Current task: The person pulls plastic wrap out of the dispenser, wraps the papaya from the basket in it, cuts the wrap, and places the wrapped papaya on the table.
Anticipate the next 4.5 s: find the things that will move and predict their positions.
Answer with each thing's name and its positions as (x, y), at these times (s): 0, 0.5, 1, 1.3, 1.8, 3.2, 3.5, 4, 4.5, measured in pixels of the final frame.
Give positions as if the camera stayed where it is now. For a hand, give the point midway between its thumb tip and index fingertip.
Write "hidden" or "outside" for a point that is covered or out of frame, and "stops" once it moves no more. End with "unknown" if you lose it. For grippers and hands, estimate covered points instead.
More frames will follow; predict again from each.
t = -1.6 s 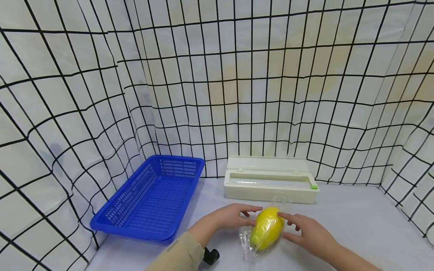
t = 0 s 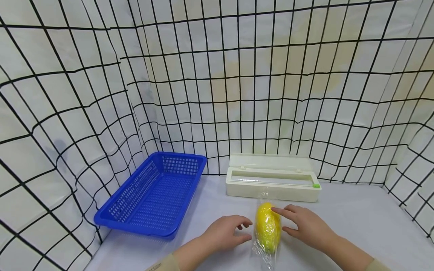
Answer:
left hand: (244, 231) (243, 248) (237, 254) (239, 245) (240, 240) (253, 237) (254, 237) (257, 236) (261, 233)
right hand: (268, 219) (265, 224) (265, 223) (267, 222) (268, 236) (261, 249) (261, 242) (264, 233) (268, 231)

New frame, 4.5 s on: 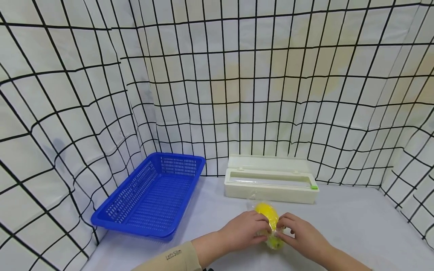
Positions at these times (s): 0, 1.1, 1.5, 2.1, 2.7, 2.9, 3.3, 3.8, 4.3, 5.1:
left hand: (260, 234) (262, 221) (262, 221) (262, 224) (256, 221) (256, 224) (257, 222) (249, 217) (243, 212) (241, 205)
right hand: (267, 233) (269, 223) (269, 223) (267, 225) (268, 214) (267, 209) (264, 205) (265, 210) (270, 215) (267, 217)

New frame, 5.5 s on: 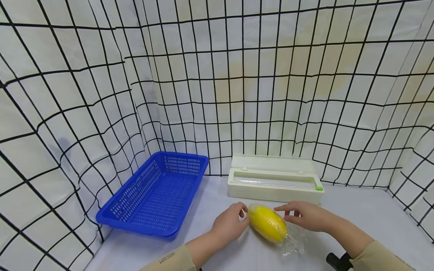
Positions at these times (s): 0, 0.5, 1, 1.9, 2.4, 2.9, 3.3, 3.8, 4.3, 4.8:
left hand: (241, 214) (250, 220) (255, 216) (250, 216) (246, 232) (249, 241) (250, 242) (248, 237) (258, 234) (259, 228)
right hand: (269, 215) (269, 217) (268, 220) (270, 222) (276, 238) (270, 248) (267, 247) (266, 242) (265, 235) (265, 226)

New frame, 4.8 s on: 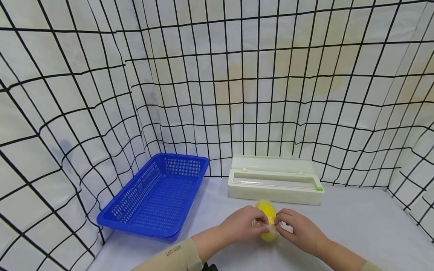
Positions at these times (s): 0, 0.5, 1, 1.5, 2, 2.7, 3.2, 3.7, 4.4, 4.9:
left hand: (259, 228) (258, 216) (258, 216) (256, 215) (258, 215) (244, 203) (249, 205) (250, 212) stops
right hand: (266, 226) (266, 227) (263, 220) (264, 215) (263, 224) (270, 224) (278, 214) (271, 212) stops

